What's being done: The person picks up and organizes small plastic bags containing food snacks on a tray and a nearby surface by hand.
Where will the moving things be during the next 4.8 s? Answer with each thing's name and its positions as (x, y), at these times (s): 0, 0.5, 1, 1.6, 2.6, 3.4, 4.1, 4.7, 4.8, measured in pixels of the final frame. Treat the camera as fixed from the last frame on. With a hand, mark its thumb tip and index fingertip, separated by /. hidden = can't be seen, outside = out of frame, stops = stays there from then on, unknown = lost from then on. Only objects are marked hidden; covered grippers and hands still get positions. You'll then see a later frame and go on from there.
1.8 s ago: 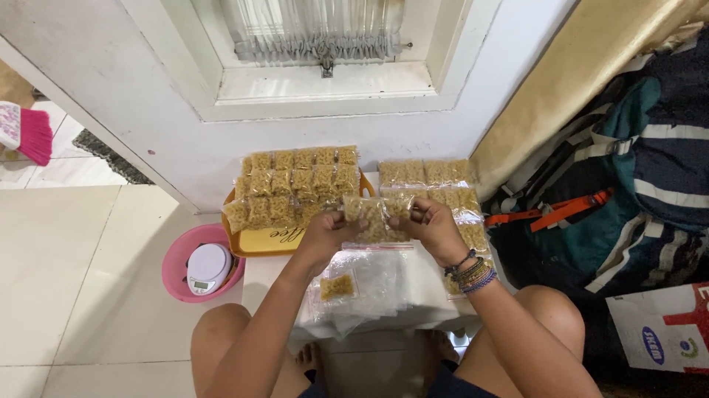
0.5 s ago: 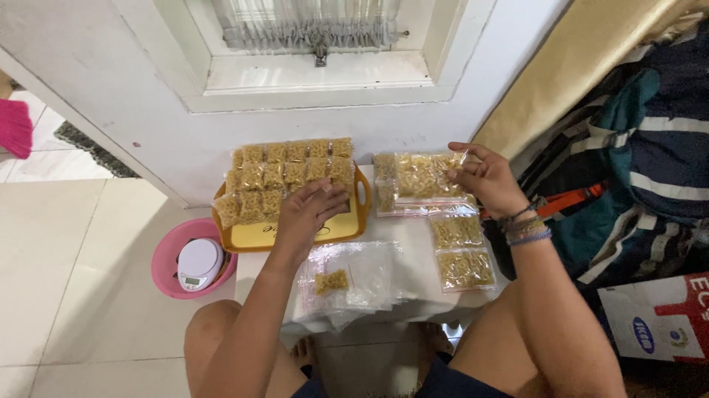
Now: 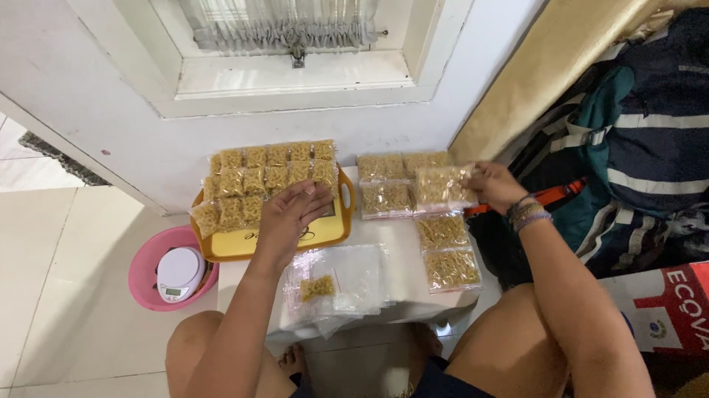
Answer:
large clear zip bag filled with snack packets: (445, 186) (441, 226) (446, 228) stops
clear plastic zip bag: hidden hidden hidden hidden (338, 285) (364, 234) (336, 206) stops
left hand: (313, 191)/(314, 181) (316, 193)/(315, 182) (319, 195)/(319, 185) (326, 200)/(324, 188) (329, 288)/(329, 277) (318, 287)/(320, 267) (332, 214)/(331, 210) (328, 214)/(326, 213) (337, 221)/(337, 218)
right hand: (459, 180)/(461, 169) (454, 222)/(454, 216) (459, 226)/(461, 218) (462, 220)/(467, 208) (341, 283)/(341, 260) (374, 226)/(373, 224) (383, 199)/(360, 211) (363, 190)/(353, 224) (352, 196)/(343, 218)

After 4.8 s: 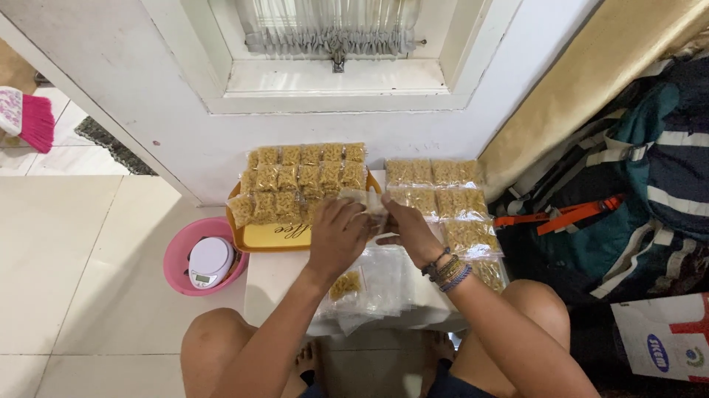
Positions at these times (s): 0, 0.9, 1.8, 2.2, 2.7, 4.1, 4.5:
clear plastic zip bag: (367, 207) (323, 175) (309, 172) (322, 179) (351, 187) (357, 193) (354, 193)
small snack packet: hidden hidden (335, 212) (378, 205) (391, 205) (402, 206) (401, 195)
left hand: (367, 219)/(368, 216) (299, 176)/(291, 165) (285, 173)/(280, 162) (303, 179)/(299, 169) (338, 194)/(333, 185) (343, 198)/(341, 188) (341, 197)/(339, 187)
right hand: (383, 196)/(371, 217) (367, 188)/(353, 192) (329, 226)/(337, 207) (376, 213)/(383, 200) (385, 201)/(388, 192) (398, 194)/(395, 199) (394, 210)/(405, 199)

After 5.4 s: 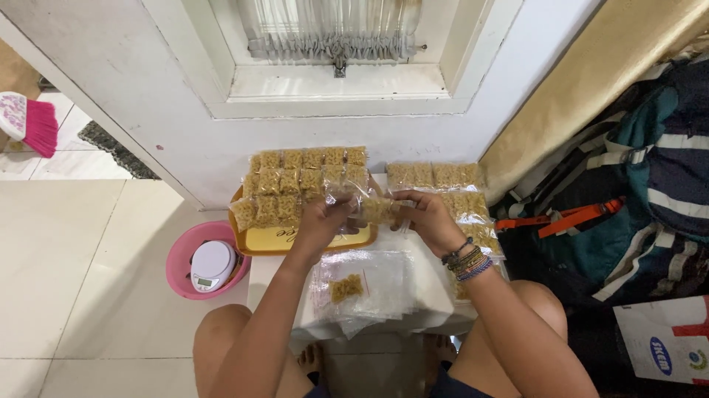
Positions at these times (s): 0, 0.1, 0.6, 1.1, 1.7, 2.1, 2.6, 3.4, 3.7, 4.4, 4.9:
clear plastic zip bag: (354, 202) (355, 202) (354, 203) (359, 206) (362, 209) (366, 213) (366, 213) (370, 206) (351, 190) (302, 159) (324, 172)
small snack packet: (378, 209) (378, 209) (379, 209) (375, 209) (369, 220) (370, 228) (370, 226) (375, 222) (366, 201) (308, 179) (330, 185)
left hand: (362, 201)/(364, 204) (361, 204)/(362, 203) (366, 216)/(361, 208) (368, 219)/(361, 199) (363, 197)/(366, 207) (362, 196)/(368, 214) (362, 197)/(370, 212) (372, 223)/(371, 217) (356, 203)/(352, 205) (311, 188)/(304, 169) (317, 195)/(318, 179)
right hand: (396, 208)/(390, 196) (396, 206)/(386, 194) (387, 216)/(387, 194) (385, 215)/(383, 193) (388, 214)/(383, 201) (387, 220)/(382, 211) (387, 223)/(384, 213) (394, 212)/(386, 204) (402, 197)/(395, 185) (319, 221)/(314, 213) (322, 232)/(330, 225)

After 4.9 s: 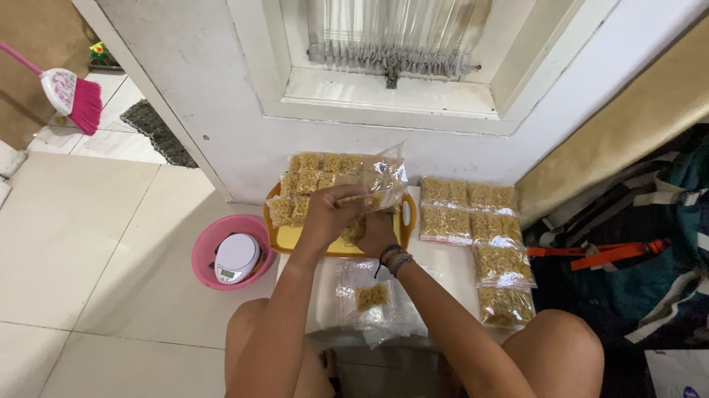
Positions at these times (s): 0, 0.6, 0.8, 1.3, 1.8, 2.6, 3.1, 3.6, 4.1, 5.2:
clear plastic zip bag: (374, 180) (373, 191) (383, 196) (398, 208) (395, 211) (398, 209) (400, 210) (399, 209) (400, 209) (415, 226)
small snack packet: (379, 195) (387, 208) (390, 213) (396, 224) (393, 224) (396, 227) (398, 227) (397, 227) (398, 229) (410, 245)
small snack packet: (352, 231) (403, 227) (425, 225) (441, 229) (441, 227) (443, 228) (451, 229) (452, 221) (451, 219) (425, 226)
left hand: (366, 203)/(368, 187) (356, 214)/(364, 200) (370, 215)/(376, 201) (393, 224)/(394, 204) (394, 228)/(396, 210) (400, 226)/(400, 205) (403, 225)/(402, 206) (402, 220)/(400, 205) (400, 216)/(400, 200) (408, 199)/(407, 223)
right hand: (353, 239)/(360, 232) (408, 227)/(411, 222) (424, 231)/(430, 221) (438, 223)/(450, 220) (441, 231)/(449, 220) (447, 214)/(450, 221) (451, 213)/(454, 220) (444, 227)/(452, 216) (451, 228)/(457, 208) (462, 212)/(434, 213)

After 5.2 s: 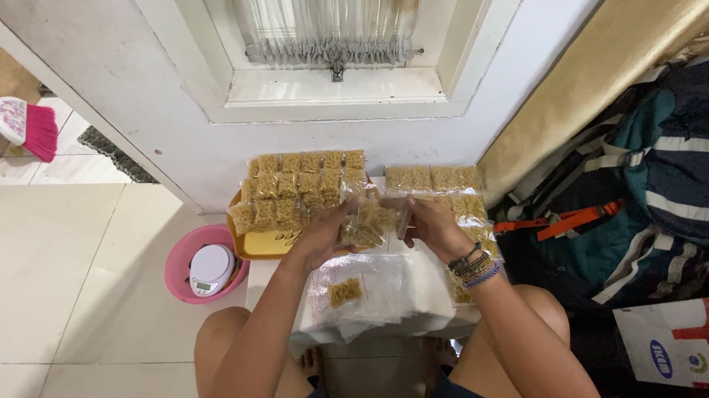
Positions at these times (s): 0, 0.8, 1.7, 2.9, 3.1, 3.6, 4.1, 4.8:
clear plastic zip bag: (367, 217) (362, 217) (362, 217) (359, 219) (356, 218) (302, 183) (280, 179) (281, 177)
small snack packet: (362, 235) (367, 237) (364, 234) (361, 238) (359, 238) (310, 205) (288, 200) (286, 197)
small snack packet: (377, 216) (359, 212) (360, 210) (356, 212) (354, 211) (297, 185) (272, 178) (272, 175)
left hand: (354, 191)/(359, 214) (372, 219)/(374, 219) (369, 204)/(356, 221) (375, 214)/(370, 213) (368, 212)/(367, 209) (298, 178)/(287, 198) (271, 177)/(275, 180) (268, 165)/(251, 190)
right hand: (410, 197)/(386, 201) (394, 218)/(376, 205) (390, 225)/(382, 209) (386, 236)/(379, 222) (384, 238)/(377, 222) (382, 199)/(380, 192) (287, 231)/(303, 231) (349, 202)/(353, 199)

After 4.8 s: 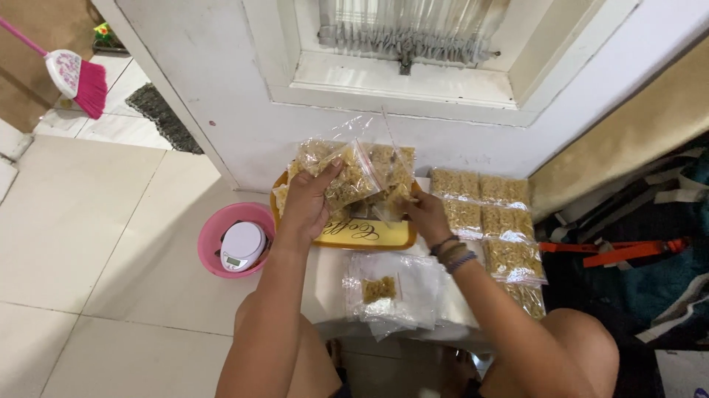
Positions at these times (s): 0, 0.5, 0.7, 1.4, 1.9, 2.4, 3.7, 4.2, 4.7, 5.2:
clear plastic zip bag: (352, 168) (371, 181) (378, 184) (395, 184) (389, 208) (390, 210) (394, 212) stops
small snack packet: (353, 189) (371, 202) (375, 204) (395, 204) (390, 227) (392, 229) stops
small snack packet: (343, 165) (363, 179) (368, 181) (387, 178) (382, 203) (386, 206) (393, 208) stops
small snack packet: (399, 200) (450, 220) (457, 207) (469, 211) (473, 207) (459, 218) (476, 217) (478, 214) (473, 222) (469, 224)
left hand: (343, 154)/(318, 177) (365, 174)/(349, 188) (369, 176)/(357, 189) (391, 174)/(367, 190) (387, 203)/(368, 217) (392, 204)/(375, 220) (395, 209)/(387, 219) (398, 211)/(388, 220) (408, 212)/(404, 207) (388, 219)/(386, 211)
right hand: (398, 201)/(401, 199) (449, 217)/(454, 210) (449, 217)/(459, 198) (467, 199)/(464, 209) (473, 198)/(467, 211) (461, 204)/(457, 212) (472, 200)/(477, 220) (472, 192)/(473, 215) (475, 210)/(474, 217) (469, 212)/(471, 211)

